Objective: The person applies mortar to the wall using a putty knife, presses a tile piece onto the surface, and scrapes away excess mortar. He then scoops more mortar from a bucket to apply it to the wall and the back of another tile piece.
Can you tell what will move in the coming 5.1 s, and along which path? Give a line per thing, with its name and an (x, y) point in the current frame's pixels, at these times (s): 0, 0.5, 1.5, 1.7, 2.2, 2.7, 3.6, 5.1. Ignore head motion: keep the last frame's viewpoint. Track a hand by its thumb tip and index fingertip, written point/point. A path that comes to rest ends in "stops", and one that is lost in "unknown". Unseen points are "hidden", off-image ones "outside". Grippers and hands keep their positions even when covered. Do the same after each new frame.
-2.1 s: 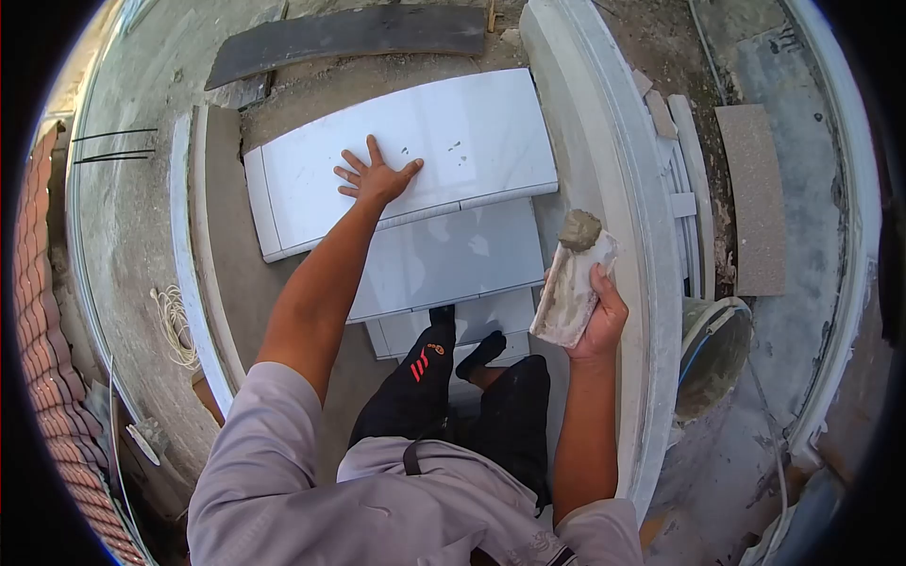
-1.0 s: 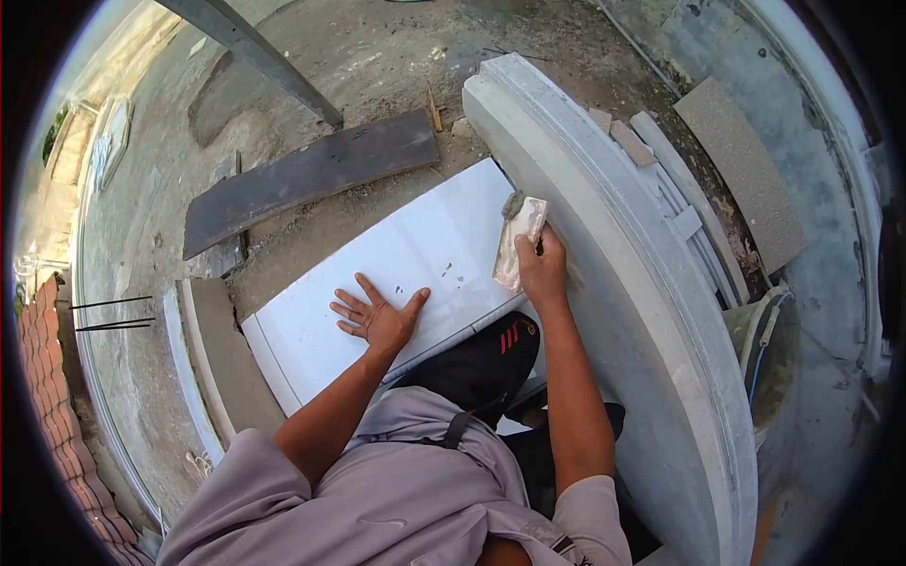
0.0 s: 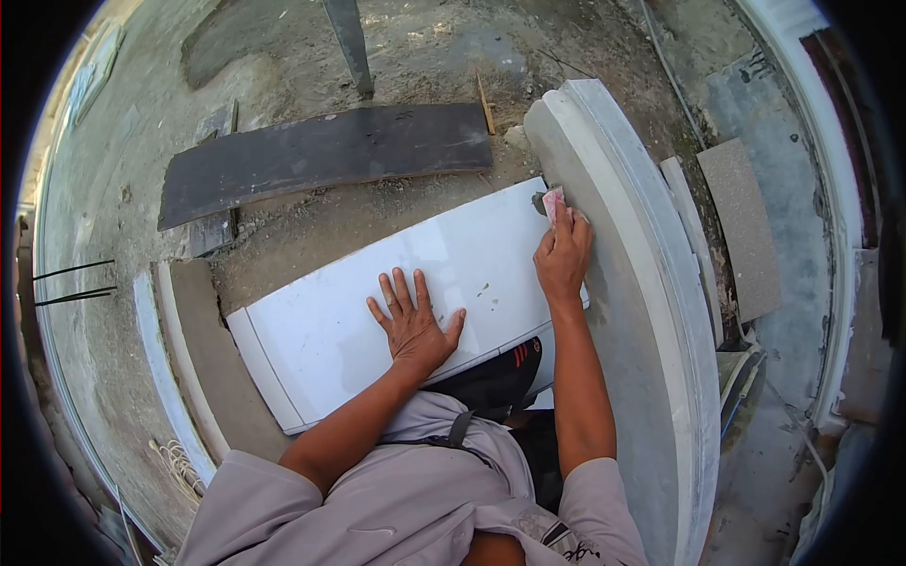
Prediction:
pink and white mortar-smeared rectangular pad: (553, 205) (554, 215) (540, 211) (544, 209) (613, 293) (557, 263) (501, 238) (473, 257)
putty knife with black and red handle: hidden hidden hidden hidden hidden hidden (746, 462) (563, 209)
right hand: (553, 228)/(557, 202) (557, 239)/(562, 212) (542, 230)/(547, 208) (544, 235)/(551, 211) (610, 345)/(638, 307) (726, 456)/(724, 455) (751, 465)/(748, 459) (582, 199)/(582, 197)

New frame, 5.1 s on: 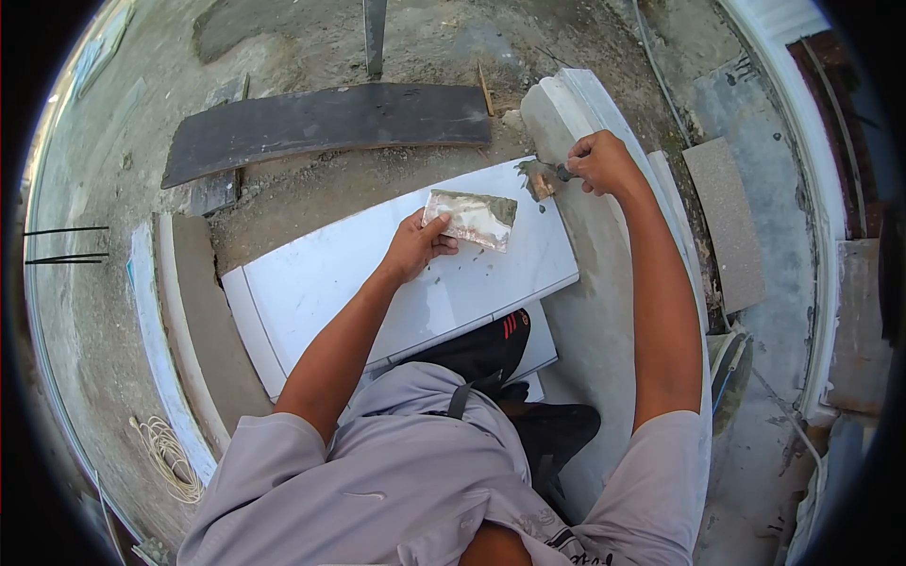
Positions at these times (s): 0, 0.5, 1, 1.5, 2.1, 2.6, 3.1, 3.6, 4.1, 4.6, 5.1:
putty knife with black and red handle: (556, 175) (554, 157) (573, 203) (547, 184) (553, 203) (578, 192) (562, 186) (568, 232) (545, 192) (546, 210) (563, 172)
right hand: (574, 166)/(573, 165) (563, 139)/(569, 135) (592, 231)/(589, 207) (570, 217)/(561, 197) (579, 232)/(568, 213) (592, 214)/(590, 197) (579, 211)/(577, 189) (590, 273)/(584, 251) (563, 221)/(561, 212) (539, 244)/(547, 220) (566, 171)/(575, 161)

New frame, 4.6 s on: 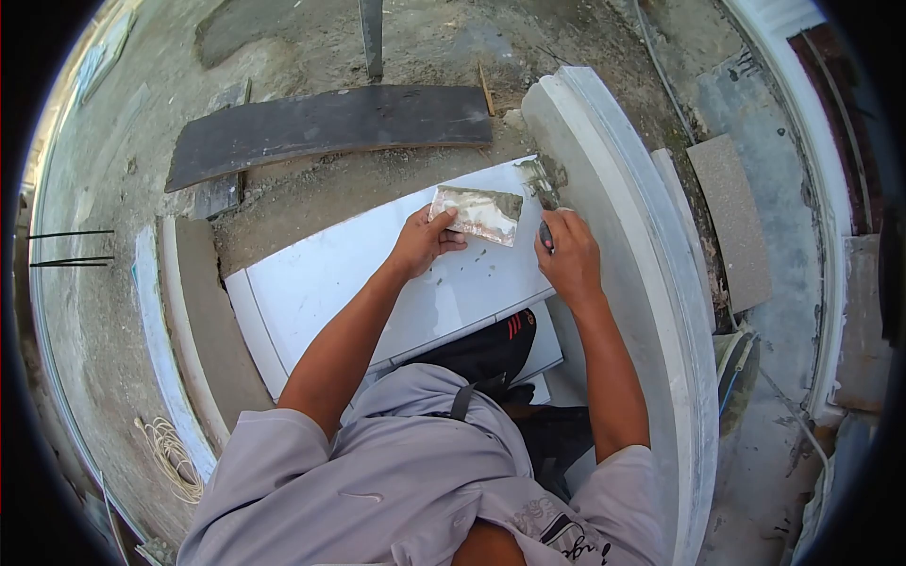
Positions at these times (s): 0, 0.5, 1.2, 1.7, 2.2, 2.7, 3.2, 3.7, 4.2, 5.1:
putty knife with black and red handle: (546, 209) (563, 171) (561, 155) (567, 156) (573, 157) (591, 162) (594, 167) (574, 149) (565, 228) (568, 155)
right hand: (540, 244)/(547, 219) (566, 169)/(575, 158) (569, 143)/(579, 134) (511, 186)/(513, 183) (582, 144)/(591, 138) (593, 160)/(604, 153) (600, 166)/(610, 156) (581, 140)/(590, 137) (576, 258)/(581, 237) (578, 147)/(581, 141)

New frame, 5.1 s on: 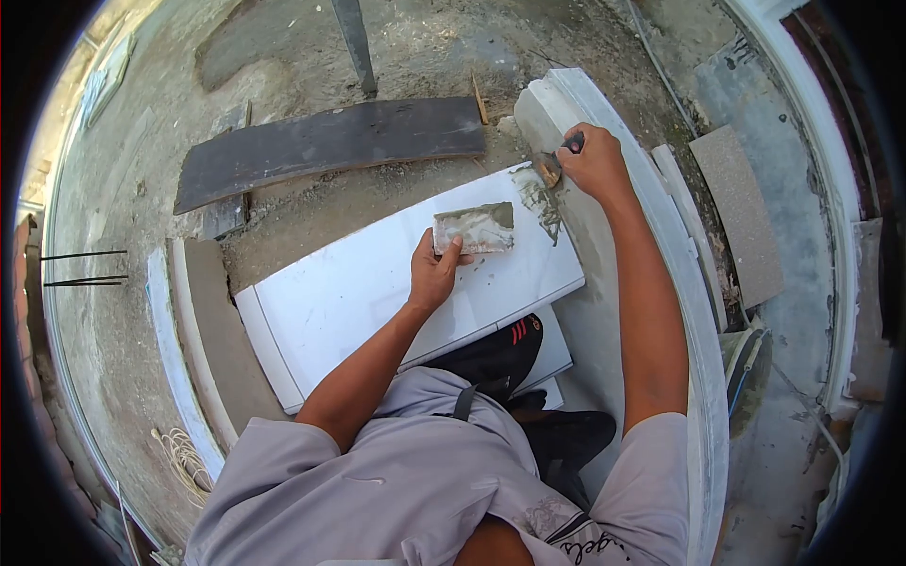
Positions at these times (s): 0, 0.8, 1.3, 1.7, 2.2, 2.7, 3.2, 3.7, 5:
pink and white mortar-smeared rectangular pad: (474, 229) (482, 233) (482, 231) (483, 228) (503, 200) (535, 151) (563, 214) (538, 158) (551, 181)
putty knife with black and red handle: (558, 160) (550, 196) (542, 187) (570, 250) (595, 278) (578, 299) (597, 302) (597, 311) (601, 316)
left hand: (458, 237)/(457, 230) (467, 242)/(466, 235) (468, 240)/(467, 235) (472, 236)/(467, 233) (491, 179)/(488, 177) (541, 162)/(532, 140) (563, 226)/(560, 199) (548, 175)/(541, 153) (557, 195)/(551, 175)
right hand: (567, 151)/(570, 144) (577, 218)/(576, 199) (565, 218)/(556, 199) (595, 286)/(591, 266) (599, 316)/(612, 299) (582, 335)/(596, 319) (595, 338)/(608, 324) (596, 347)/(607, 333) (601, 350)/(612, 336)

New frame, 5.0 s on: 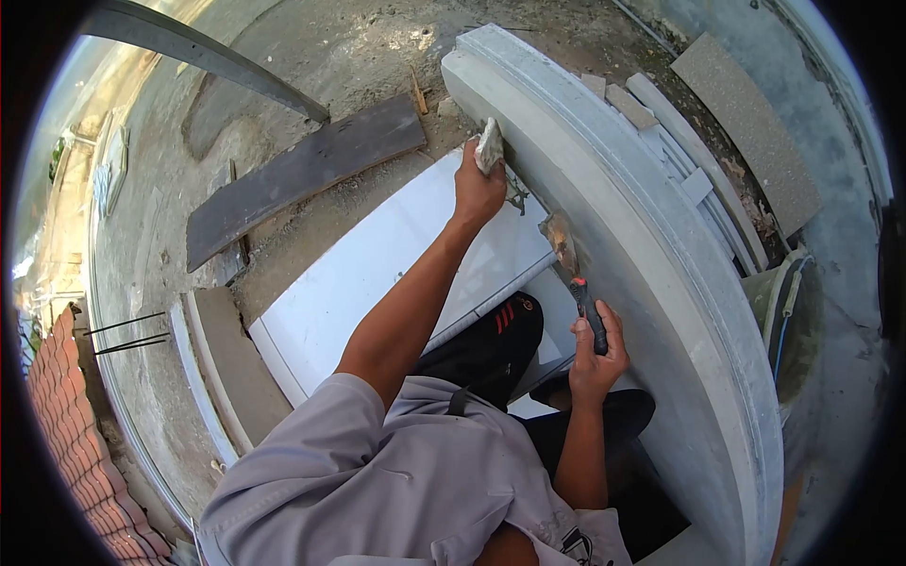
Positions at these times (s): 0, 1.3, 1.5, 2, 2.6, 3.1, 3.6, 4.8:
pink and white mortar-smeared rectangular pad: (490, 147) (483, 210) (485, 211) (485, 201) (532, 213) (521, 201) (536, 223) (532, 221)
putty knife with black and red handle: (578, 282) (534, 256) (549, 233) (567, 231) (592, 291) (615, 323) (622, 320) (637, 339)
left hand: (500, 160)/(488, 142) (484, 199)/(497, 200) (485, 201)/(484, 191) (490, 203)/(488, 189) (503, 220)/(525, 191) (498, 214)/(513, 184) (515, 236)/(528, 201) (543, 239)/(540, 213)
right hand: (585, 323)/(596, 304) (547, 297)/(550, 273) (558, 272)/(569, 249) (580, 259)/(584, 234) (599, 333)/(612, 314) (613, 369)/(630, 352) (619, 367)/(638, 351) (632, 388)/(653, 370)

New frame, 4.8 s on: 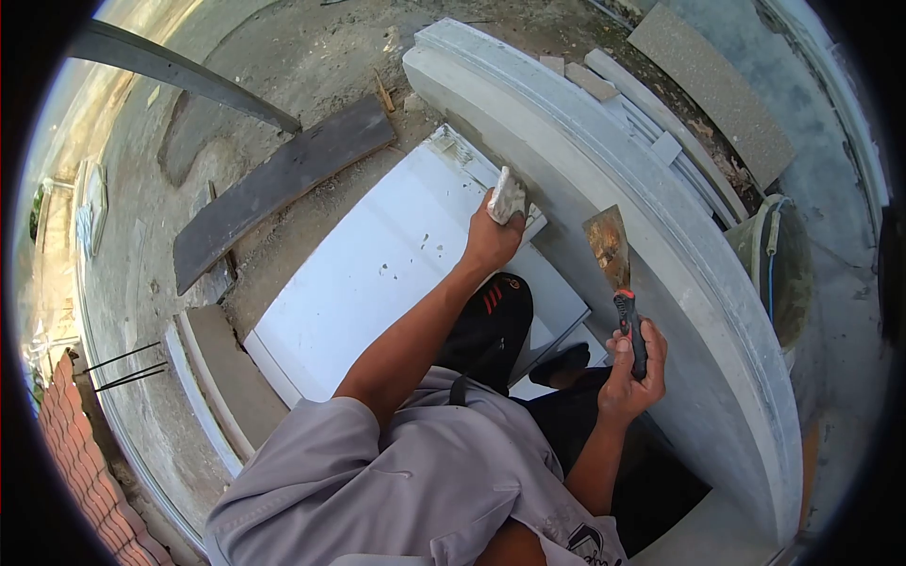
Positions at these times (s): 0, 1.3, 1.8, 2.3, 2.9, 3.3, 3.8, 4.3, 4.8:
pink and white mortar-smeared rectangular pad: (505, 197) (515, 211) (447, 123) (439, 116) (441, 125) (501, 217) (446, 216) (453, 115) (432, 109)
putty knife with black and red handle: (623, 293) (643, 299) (635, 300) (628, 291) (615, 287) (628, 287) (528, 278) (563, 304) (574, 302)
left hand: (518, 213)/(512, 189) (531, 225)/(522, 209) (459, 141)/(450, 127) (452, 130)/(444, 116) (454, 143)/(444, 129) (519, 235)/(524, 209) (454, 216)/(465, 199) (472, 134)/(451, 126) (438, 128)/(434, 116)
right hand: (626, 342)/(644, 320) (643, 349)/(660, 327) (636, 349)/(654, 327) (633, 342)/(651, 318) (622, 339)/(639, 315) (620, 335)/(641, 306) (537, 321)/(539, 291) (568, 344)/(573, 315) (579, 341)/(586, 312)

